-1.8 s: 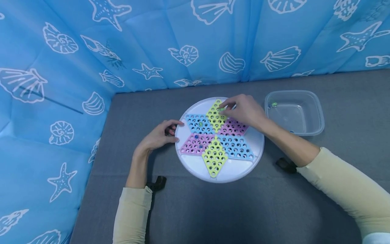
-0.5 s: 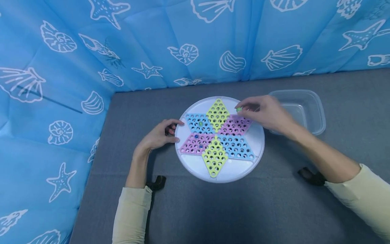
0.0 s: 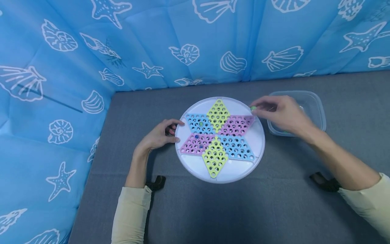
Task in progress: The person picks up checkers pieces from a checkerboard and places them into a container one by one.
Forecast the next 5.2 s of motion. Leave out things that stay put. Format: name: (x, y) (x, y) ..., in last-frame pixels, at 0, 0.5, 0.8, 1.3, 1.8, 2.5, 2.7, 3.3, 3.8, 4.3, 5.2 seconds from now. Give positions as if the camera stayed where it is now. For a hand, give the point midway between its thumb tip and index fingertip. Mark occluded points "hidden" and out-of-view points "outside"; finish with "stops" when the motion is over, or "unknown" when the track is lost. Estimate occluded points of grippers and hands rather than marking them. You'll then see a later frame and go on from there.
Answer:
green glass marble: (254, 108) (264, 108) (267, 107) (274, 106) (275, 106) (273, 109) (272, 111) (272, 113) (271, 113) hidden hidden
right hand: (256, 109) (266, 110) (270, 109) (277, 107) (277, 107) (275, 109) (275, 111) (275, 113) (274, 112) (274, 108) (267, 109)

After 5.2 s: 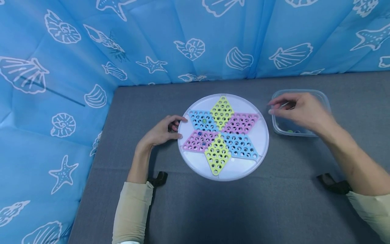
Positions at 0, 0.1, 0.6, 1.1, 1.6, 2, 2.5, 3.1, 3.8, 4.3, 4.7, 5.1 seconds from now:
right hand: (273, 107) (272, 109) (259, 115) (247, 120) (235, 126) (226, 132) (217, 138) (209, 142) (206, 144) stops

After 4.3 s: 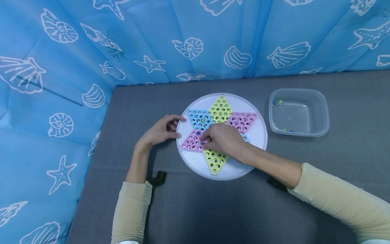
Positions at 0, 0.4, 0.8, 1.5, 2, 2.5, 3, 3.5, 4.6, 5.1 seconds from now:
blue glass marble: (202, 143) (203, 142) (205, 142) (211, 141) (220, 134) (233, 127) (248, 121) (261, 115) (280, 107) (280, 107)
right hand: (205, 144) (205, 144) (207, 145) (214, 142) (224, 137) (236, 127) (250, 122) (264, 117) (283, 108) (282, 107)

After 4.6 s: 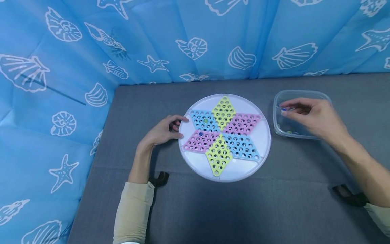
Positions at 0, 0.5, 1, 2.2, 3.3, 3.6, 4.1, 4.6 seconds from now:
right hand: (287, 110) (287, 109) (284, 109) (281, 114) (284, 109) (284, 107) (274, 106) (250, 109)

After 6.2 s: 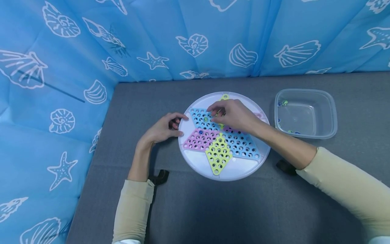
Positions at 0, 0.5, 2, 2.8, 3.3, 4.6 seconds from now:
green glass marble: (206, 119) (206, 119) (211, 117) (222, 112) (233, 114) (278, 106)
right hand: (214, 116) (210, 121) (214, 119) (226, 114) (237, 115) (281, 108)

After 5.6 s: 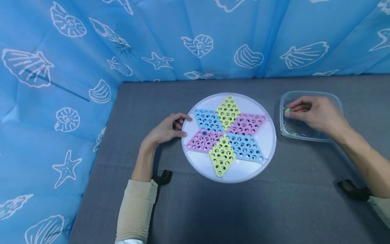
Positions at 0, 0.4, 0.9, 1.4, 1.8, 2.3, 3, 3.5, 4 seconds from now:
right hand: (291, 111) (289, 112) (288, 115) (288, 115) (292, 110) (284, 108) (259, 115) (242, 122) (228, 128)

